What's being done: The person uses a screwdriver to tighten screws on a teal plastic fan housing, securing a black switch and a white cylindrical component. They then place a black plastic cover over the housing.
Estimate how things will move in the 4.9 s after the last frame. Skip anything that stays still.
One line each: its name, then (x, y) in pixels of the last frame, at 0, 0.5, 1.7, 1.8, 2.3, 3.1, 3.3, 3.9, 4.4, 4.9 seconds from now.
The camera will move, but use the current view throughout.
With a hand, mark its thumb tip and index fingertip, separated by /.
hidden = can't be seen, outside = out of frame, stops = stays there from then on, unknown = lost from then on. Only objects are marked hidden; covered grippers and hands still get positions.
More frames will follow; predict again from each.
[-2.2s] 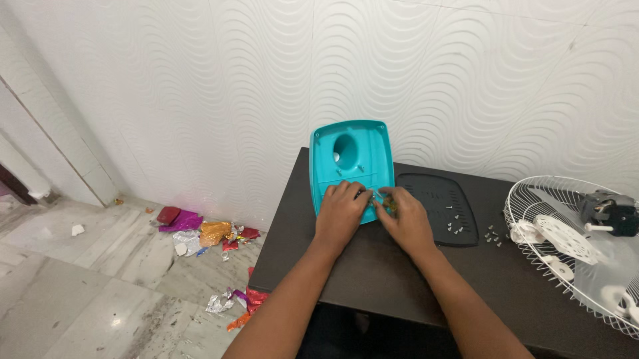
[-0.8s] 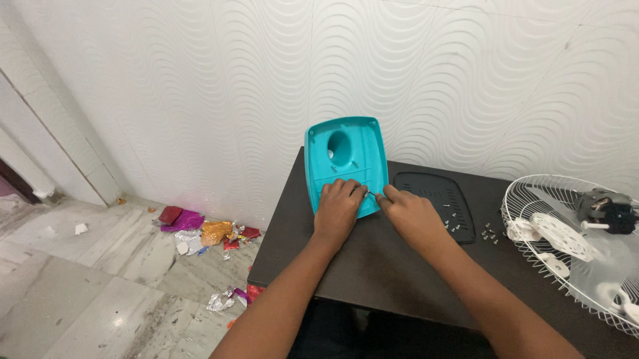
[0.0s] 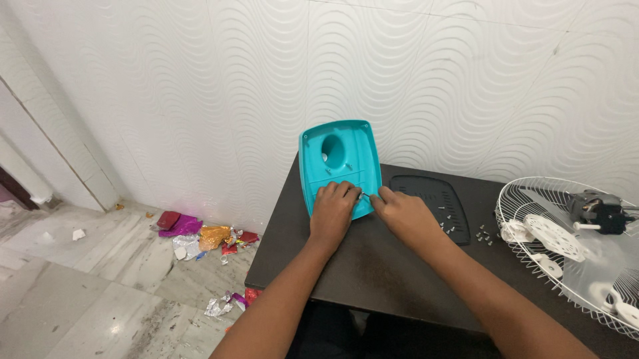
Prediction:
yellow-handled screwdriver: (371, 197) (369, 196) (371, 197) (374, 199) (387, 199) (372, 201) (373, 200) (368, 201) (374, 204) (382, 202)
right hand: (384, 210)/(377, 199) (375, 208)/(372, 199) (372, 201)/(387, 203) (373, 203)/(384, 201) (391, 203)/(395, 200) (368, 204)/(367, 195) (366, 200)/(370, 192) (367, 204)/(367, 195) (370, 206)/(373, 194) (376, 204)/(378, 194)

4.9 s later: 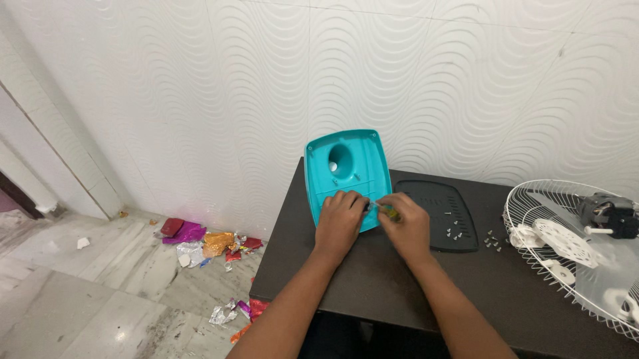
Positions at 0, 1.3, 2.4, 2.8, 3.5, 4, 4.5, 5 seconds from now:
yellow-handled screwdriver: (386, 209) (458, 203) (433, 196) (396, 207) (391, 207) (390, 207) (383, 204) (388, 205)
left hand: (365, 211)/(366, 201) (364, 209)/(366, 200) (365, 209)/(365, 199) (363, 209)/(365, 198) (365, 209)/(365, 199) (365, 209)/(365, 200) (337, 197)/(324, 178) (349, 193)/(326, 184)
right hand: (381, 211)/(382, 201) (452, 212)/(452, 206) (420, 207)/(420, 199) (378, 207)/(380, 202) (375, 207)/(376, 203) stops

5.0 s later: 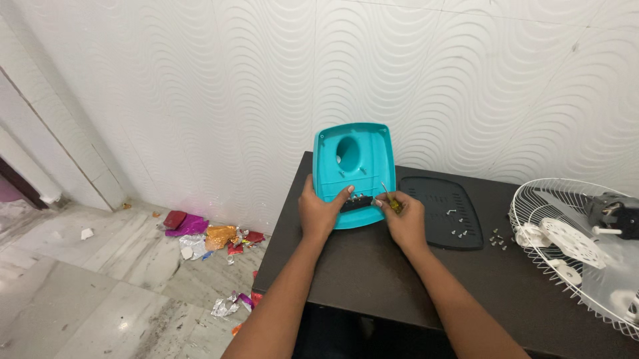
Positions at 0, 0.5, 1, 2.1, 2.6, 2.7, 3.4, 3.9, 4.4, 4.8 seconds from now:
yellow-handled screwdriver: (392, 201) (394, 202) (393, 203) (390, 204) (412, 216) (412, 214) (405, 211) (398, 209) stops
left hand: (353, 189)/(330, 180) (363, 206)/(325, 168) stops
right hand: (378, 201)/(379, 198) (382, 201)/(387, 197) (382, 203)/(386, 196) (381, 204)/(387, 196) (408, 220)/(407, 207) (408, 218)/(405, 207) (401, 216)/(398, 203) (396, 217)/(401, 206) (400, 215)/(405, 205) (402, 216)/(403, 204)

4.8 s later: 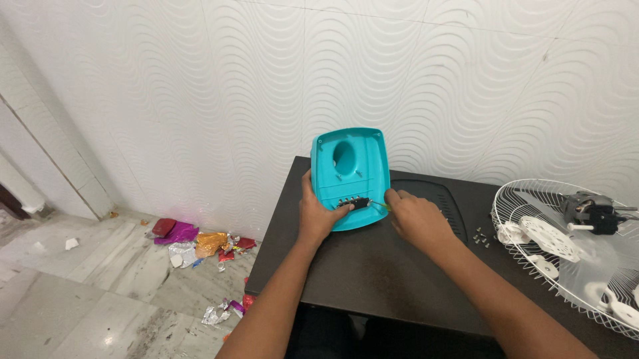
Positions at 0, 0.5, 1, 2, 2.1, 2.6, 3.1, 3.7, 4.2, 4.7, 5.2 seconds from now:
left hand: (354, 207)/(317, 168) (355, 207)/(318, 168) (355, 209)/(319, 169) (326, 181)/(326, 179) (327, 183)/(326, 183) (326, 182)/(324, 180) (324, 182)/(325, 182) (325, 183)/(324, 184) (318, 179)/(325, 184) (319, 182)/(324, 192) (321, 182)/(324, 191)
right hand: (392, 214)/(392, 203) (385, 212)/(398, 210) (386, 213)/(397, 210) (383, 213)/(399, 216) (383, 212)/(397, 215) (383, 213)/(395, 212) (383, 218)/(390, 208) (385, 217)/(387, 204) (379, 209)/(388, 212) (394, 213)/(389, 207) (380, 210)/(389, 212)

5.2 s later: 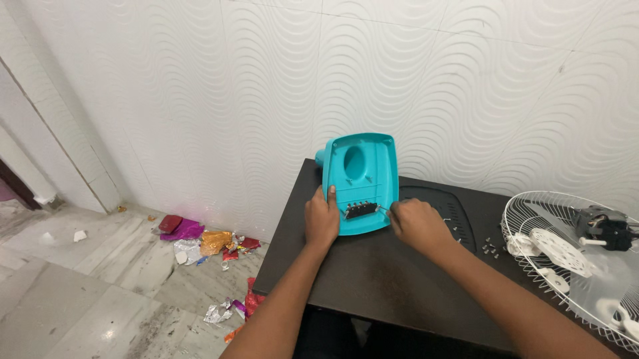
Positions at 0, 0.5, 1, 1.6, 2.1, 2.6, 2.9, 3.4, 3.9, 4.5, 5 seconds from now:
yellow-handled screwdriver: (388, 211) hidden hidden hidden hidden hidden hidden (372, 223) (372, 222) (470, 213) (457, 218)
left hand: (332, 184)/(334, 194) (329, 187)/(332, 196) (330, 188)/(332, 194) (333, 189)/(336, 195) (333, 189)/(338, 196) (344, 197)/(337, 190) (350, 210)/(341, 190) stops
right hand: (390, 215)/(399, 218) (355, 228)/(354, 209) (346, 222)/(349, 212) (348, 220)/(348, 213) (348, 219)/(349, 213) (350, 219)/(353, 211) (352, 223)/(355, 210) (353, 224)/(355, 209) (353, 223)/(354, 210) (461, 223)/(459, 218) (454, 230)/(457, 220)

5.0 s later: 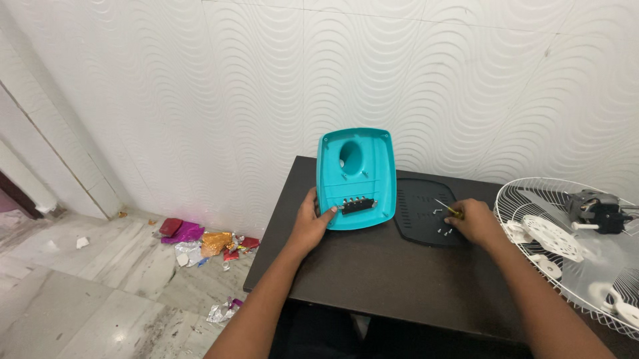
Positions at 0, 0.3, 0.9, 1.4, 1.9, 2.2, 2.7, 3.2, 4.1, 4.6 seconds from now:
yellow-handled screwdriver: (450, 209) (450, 203) (372, 214) stops
left hand: (337, 206)/(323, 185) (336, 207)/(324, 186) (335, 207)/(325, 188) (337, 206)/(327, 187) (336, 206)/(307, 172) (337, 213)/(337, 202) (335, 213)/(337, 206) (336, 210)/(337, 204) (338, 210)/(338, 203) (336, 212)/(337, 187)
right hand: (447, 221)/(450, 211) (441, 210)/(448, 204) (351, 218)/(353, 213) (349, 214)/(351, 211) (352, 214)/(356, 210) (354, 213)/(356, 211) (353, 215)/(354, 212) (352, 215)/(354, 209) (353, 211)/(354, 206) (349, 214)/(347, 209)

